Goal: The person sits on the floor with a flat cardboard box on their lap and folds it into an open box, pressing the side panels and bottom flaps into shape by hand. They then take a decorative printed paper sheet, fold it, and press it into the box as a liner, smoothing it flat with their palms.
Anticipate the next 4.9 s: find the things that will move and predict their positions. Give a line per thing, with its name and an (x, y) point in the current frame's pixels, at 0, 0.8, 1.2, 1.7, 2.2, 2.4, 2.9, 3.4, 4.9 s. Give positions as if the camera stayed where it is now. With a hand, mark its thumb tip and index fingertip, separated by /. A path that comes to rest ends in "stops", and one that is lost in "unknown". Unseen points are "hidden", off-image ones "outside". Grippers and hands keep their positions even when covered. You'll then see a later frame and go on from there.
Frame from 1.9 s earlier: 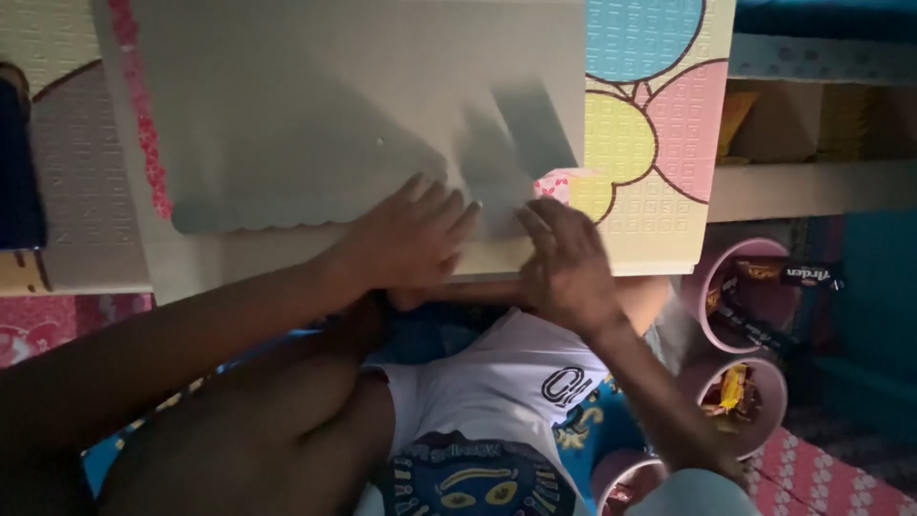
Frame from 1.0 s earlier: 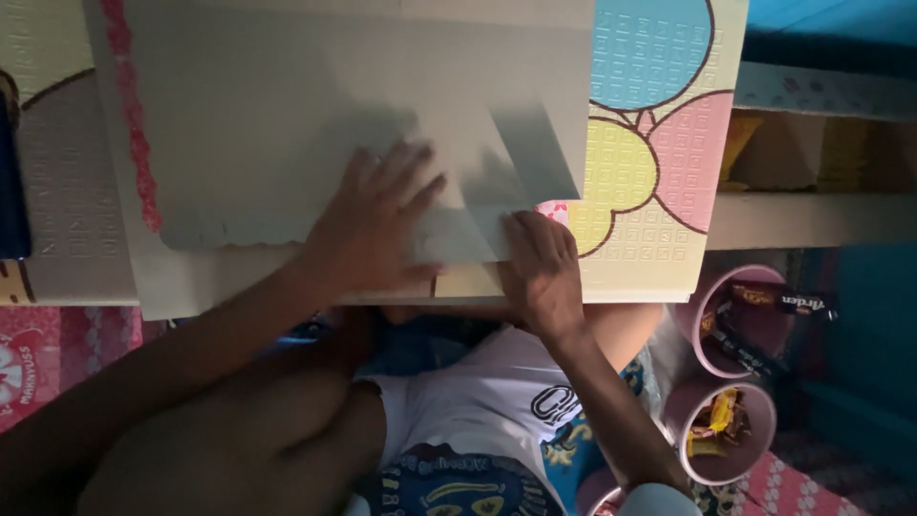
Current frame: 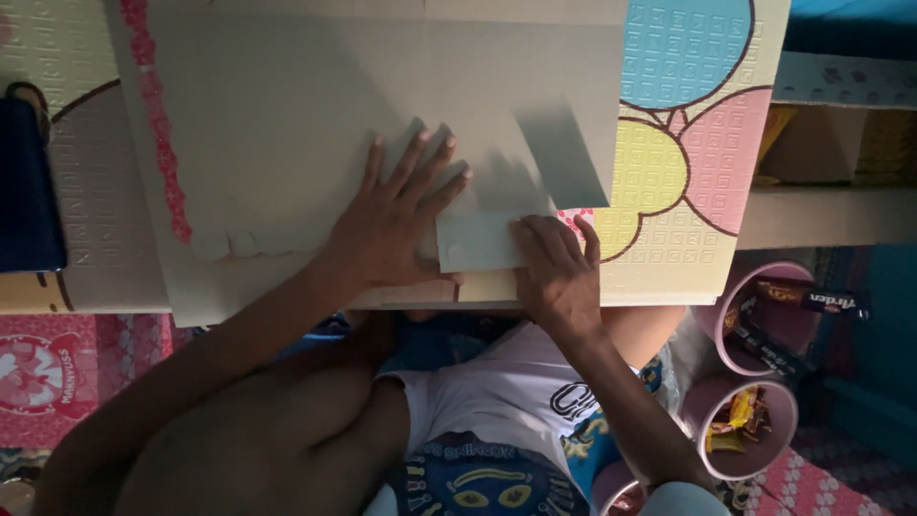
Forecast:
right hand: (527, 259)/(512, 224) (514, 263)/(495, 228) (499, 264)/(484, 230) (489, 264)/(476, 227) (474, 263)/(461, 231) (463, 264)/(460, 230) (458, 266)/(444, 225) (448, 271)/(430, 229) (507, 259)/(483, 235)

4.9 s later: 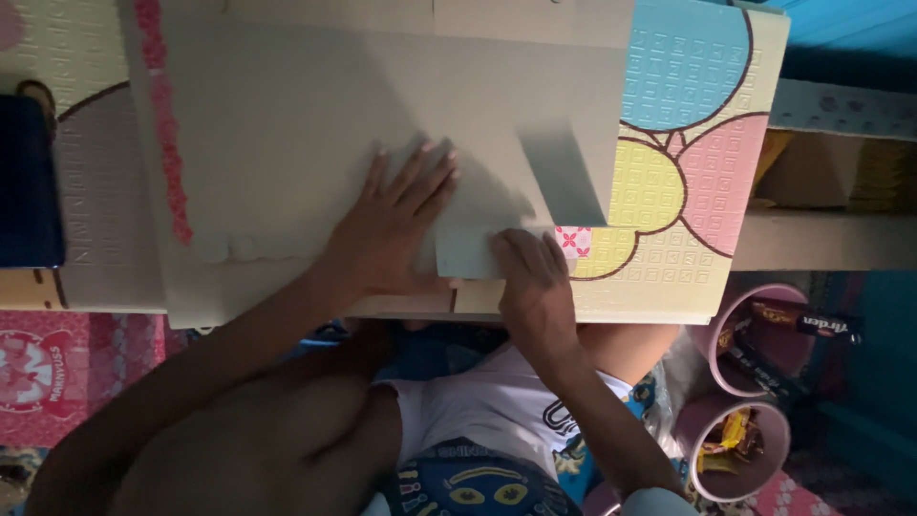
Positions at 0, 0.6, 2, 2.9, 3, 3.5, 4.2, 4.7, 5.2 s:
left hand: (458, 288)/(460, 176) (452, 290)/(461, 178) (556, 227)/(558, 112) (557, 235)/(563, 111) (556, 234)/(561, 111) (542, 228)/(563, 113) (536, 222)/(560, 109) (537, 225)/(558, 117) (537, 221)/(559, 110)
right hand: (510, 264)/(487, 240) (530, 269)/(515, 240) (533, 275)/(535, 257) (529, 265)/(530, 256) (520, 274)/(521, 273) (528, 273)/(526, 266) (529, 247)/(527, 241) (514, 258)/(518, 259) (512, 266)/(508, 262)

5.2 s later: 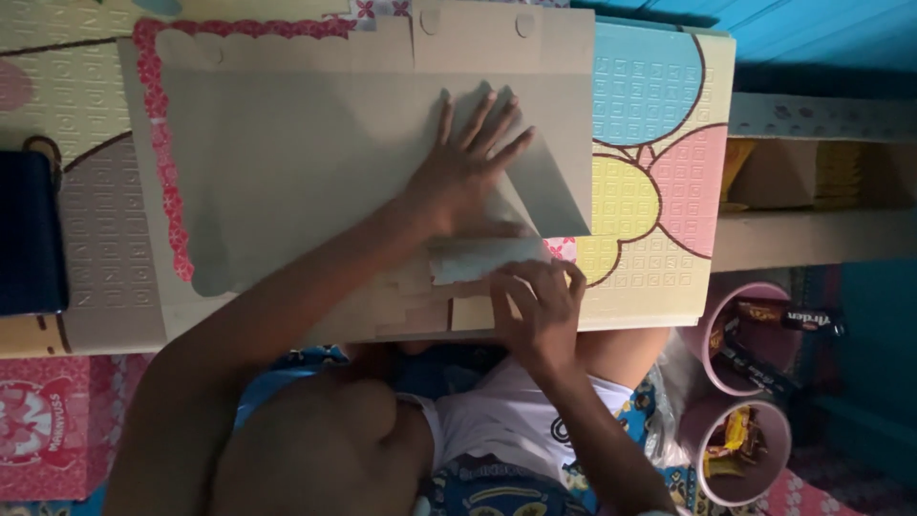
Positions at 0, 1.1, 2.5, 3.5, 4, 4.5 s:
left hand: (522, 236)/(533, 131) (495, 235)/(512, 135) (464, 230)/(490, 131) (444, 234)/(481, 117) (438, 237)/(480, 119) (436, 242)/(482, 123)
right hand: (501, 281)/(497, 276) (498, 262)/(496, 245) (489, 260)/(488, 251) (478, 281)/(480, 277) (479, 273)/(477, 270) (487, 272)/(477, 271)

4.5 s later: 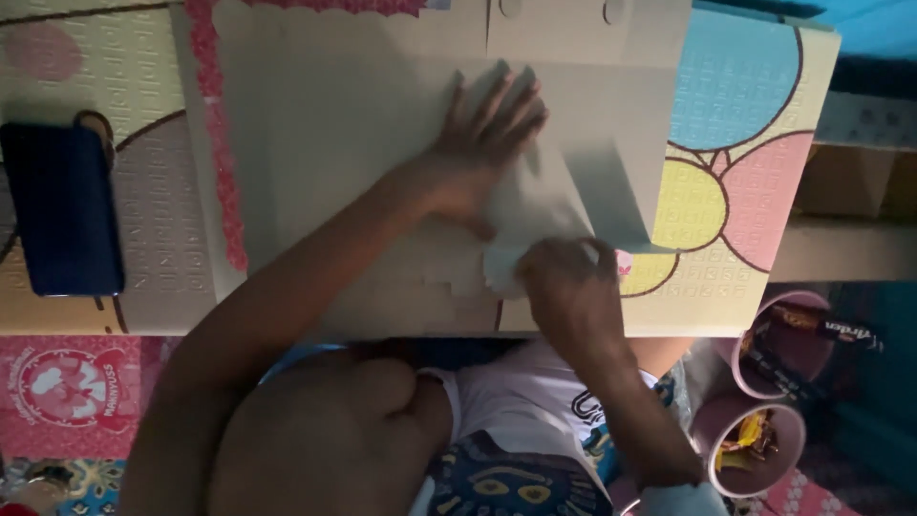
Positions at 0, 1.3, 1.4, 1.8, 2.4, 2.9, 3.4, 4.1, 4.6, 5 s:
flat cardboard box blank with pink printed outside: (450, 146) (452, 155) (450, 157) (440, 150) (441, 168) (440, 170) (439, 171) (463, 166) (503, 176) (534, 188)
left hand: (479, 234)/(540, 112) (485, 232)/(540, 120) (491, 219)/(537, 122) (499, 235)/(541, 125) (568, 236)/(596, 124) (584, 247)/(610, 132) (581, 249)/(604, 133) (516, 295)/(521, 232) (544, 307)/(577, 264) (548, 331)/(588, 290)
right hand: (535, 277)/(525, 275) (569, 289)/(559, 279) (564, 265)/(565, 255) (488, 307)/(553, 270) (467, 357)/(521, 317) (496, 342)/(556, 296) (496, 359)/(549, 308) (542, 314)/(596, 287) (585, 275)/(663, 258) (628, 242)/(678, 221)

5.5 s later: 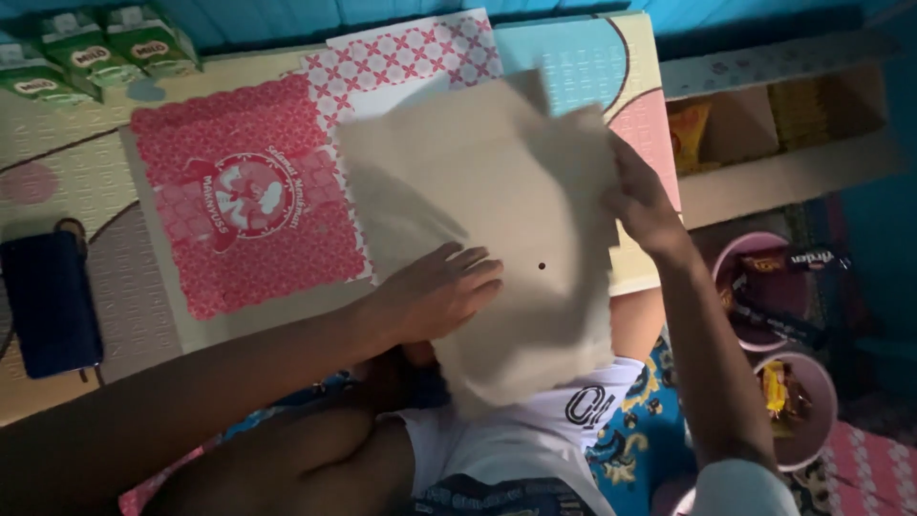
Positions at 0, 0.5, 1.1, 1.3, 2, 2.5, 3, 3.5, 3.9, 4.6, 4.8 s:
flat cardboard box blank with pink printed outside: (487, 244) (429, 268) (417, 279) (415, 282) (413, 278) (411, 280) (410, 279) (406, 273) (402, 272) (404, 281) (409, 275)
left hand: (473, 305)/(487, 288) (419, 227)/(414, 184) (416, 231)/(408, 201) (421, 232)/(412, 191) (432, 256)/(430, 205) (438, 251)/(441, 212) (447, 262)/(453, 233) (452, 275)/(457, 228) (450, 264)/(451, 227) (452, 270)/(456, 237) (454, 274)/(455, 230)
right hand: (596, 202)/(598, 128) (474, 178)/(455, 130) (448, 213)/(439, 197) (471, 208)/(461, 204) (477, 195)/(464, 177) (469, 229)/(452, 206) (487, 200)/(481, 183) (493, 210)/(490, 191) (478, 226)/(484, 204) (464, 247)/(461, 220) (479, 218)/(487, 203)

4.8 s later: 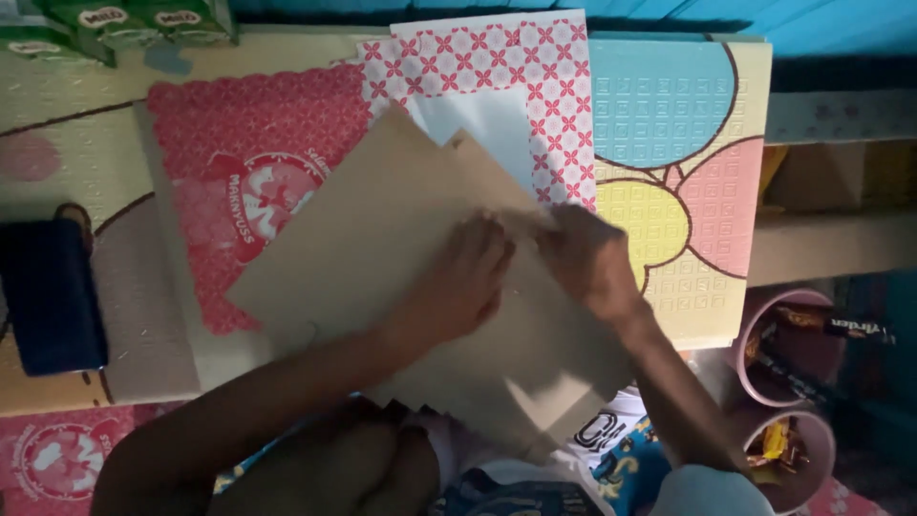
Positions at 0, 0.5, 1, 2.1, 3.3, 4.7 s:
flat cardboard box blank with pink printed outside: (450, 284) (463, 288) (459, 290) (546, 233) (442, 236) (432, 228)
left hand: (499, 290)/(507, 242) (457, 245)/(459, 176) (458, 240)/(453, 181) (405, 253)/(378, 190) (355, 124)/(373, 85) (522, 287)/(494, 277)
right hand: (535, 233)/(547, 217) (550, 221)/(548, 192) (528, 234)/(521, 213) (686, 254)/(700, 234) (543, 349)/(561, 306) (559, 310)/(572, 276)

